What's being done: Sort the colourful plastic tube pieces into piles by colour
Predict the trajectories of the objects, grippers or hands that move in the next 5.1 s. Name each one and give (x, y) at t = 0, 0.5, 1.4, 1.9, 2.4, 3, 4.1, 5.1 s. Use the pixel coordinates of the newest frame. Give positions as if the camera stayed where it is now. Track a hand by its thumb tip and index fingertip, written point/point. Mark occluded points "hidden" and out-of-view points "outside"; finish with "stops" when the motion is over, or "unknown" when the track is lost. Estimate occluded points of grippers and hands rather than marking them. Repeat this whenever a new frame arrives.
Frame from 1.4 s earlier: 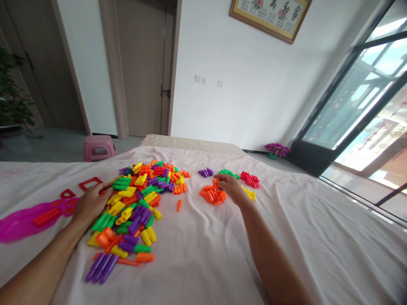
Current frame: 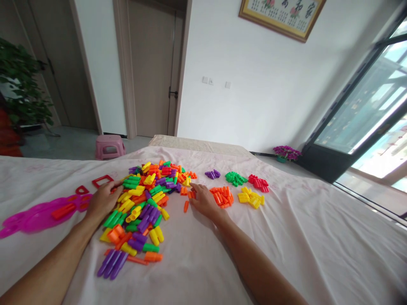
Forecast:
orange tube piece: (191, 195) (190, 204) (190, 201) (276, 194) (276, 202) stops
orange double tube piece: hidden hidden hidden hidden hidden (183, 190) (283, 207) (280, 208)
green tube piece: (151, 248) (151, 248) (151, 248) (151, 248) (151, 248) (151, 248) (151, 248) (168, 235)
chunky orange tube piece: (153, 257) (153, 257) (153, 257) (153, 257) (153, 257) (153, 257) (153, 257) (161, 248)
heap of mixed-colour tube pieces: (142, 207) (142, 207) (142, 207) (142, 207) (142, 207) (142, 207) (142, 207) (155, 193)
right hand: (193, 199)/(188, 185) (196, 196)/(190, 189) (192, 203)/(189, 198) (272, 192)/(274, 192) (280, 200)/(283, 196) (183, 194)/(182, 187) (279, 208)/(285, 202) (190, 212)/(184, 209)

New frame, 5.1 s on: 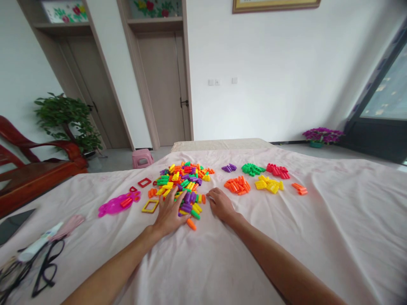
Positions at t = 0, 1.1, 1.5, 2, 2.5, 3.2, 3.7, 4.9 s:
purple tube piece: hidden hidden hidden (199, 191) (207, 184) (233, 167) (228, 164) hidden
purple tube piece: hidden hidden hidden hidden hidden hidden (197, 190) (227, 168)
left hand: (188, 214)/(186, 192) (158, 189)/(157, 189) (155, 185)/(155, 189) stops
right hand: (211, 199)/(206, 197) (211, 196)/(207, 187) (209, 197)/(204, 192) (206, 195)/(202, 191) (208, 189)/(206, 188) (237, 171)/(236, 171) (210, 178)/(206, 178) (231, 170)/(228, 169)

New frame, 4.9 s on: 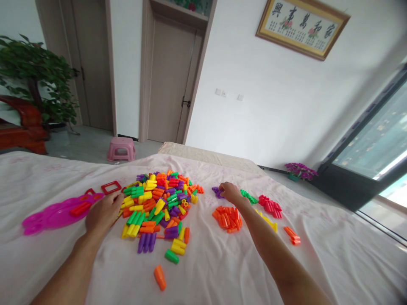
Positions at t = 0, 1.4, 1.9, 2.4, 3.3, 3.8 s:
purple tube piece: (174, 213) (172, 213) (196, 186) (214, 191) (215, 191) hidden
purple double tube piece: (171, 233) (171, 233) (171, 233) (171, 233) (167, 233) (207, 181)
right hand: (222, 194)/(219, 191) (175, 215)/(172, 207) (200, 188)/(195, 185) (218, 190)/(214, 188) (167, 238)/(163, 233) (207, 183)/(205, 182)

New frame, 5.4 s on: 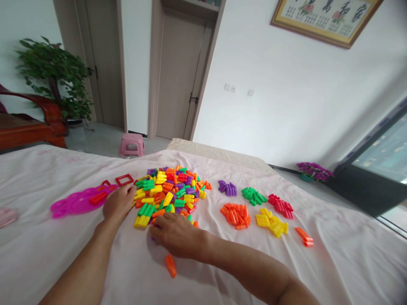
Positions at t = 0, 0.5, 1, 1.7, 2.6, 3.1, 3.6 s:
purple triple tube piece: (155, 237) (191, 187) (224, 175) (225, 183) hidden hidden hidden
right hand: (157, 242)/(157, 236) (196, 190)/(188, 185) (227, 178)/(222, 175) (203, 188)/(197, 184) (229, 174)/(227, 171) (237, 176)/(234, 180) (196, 220)/(192, 216)

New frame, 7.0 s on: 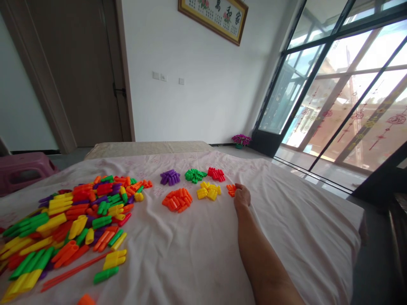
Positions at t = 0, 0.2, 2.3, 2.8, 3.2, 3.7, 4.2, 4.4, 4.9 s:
yellow double tube piece: (115, 259) (115, 259) (115, 259) (115, 259) (114, 267) (178, 189) (204, 186) (204, 186) hidden
right hand: (239, 192)/(236, 185) (241, 192)/(240, 184) (182, 197)/(178, 195) (132, 256)/(117, 250) (116, 282)/(105, 280) (181, 185)/(177, 183) (212, 181)/(209, 180) (203, 177)/(200, 175) (126, 238)/(118, 239)

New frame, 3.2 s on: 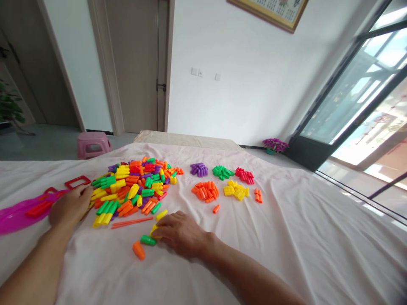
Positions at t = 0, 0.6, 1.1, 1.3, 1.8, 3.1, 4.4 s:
yellow double tube piece: (156, 230) (209, 182) (232, 185) (232, 185) hidden hidden hidden
yellow single tube piece: (162, 215) (162, 215) (162, 215) (162, 215) (159, 210) (227, 186) hidden
right hand: (159, 242)/(151, 237) (213, 179)/(210, 176) (241, 182)/(238, 180) (234, 176)/(231, 173) (165, 211)/(159, 210) (229, 181)/(228, 182) (230, 176)/(227, 173)

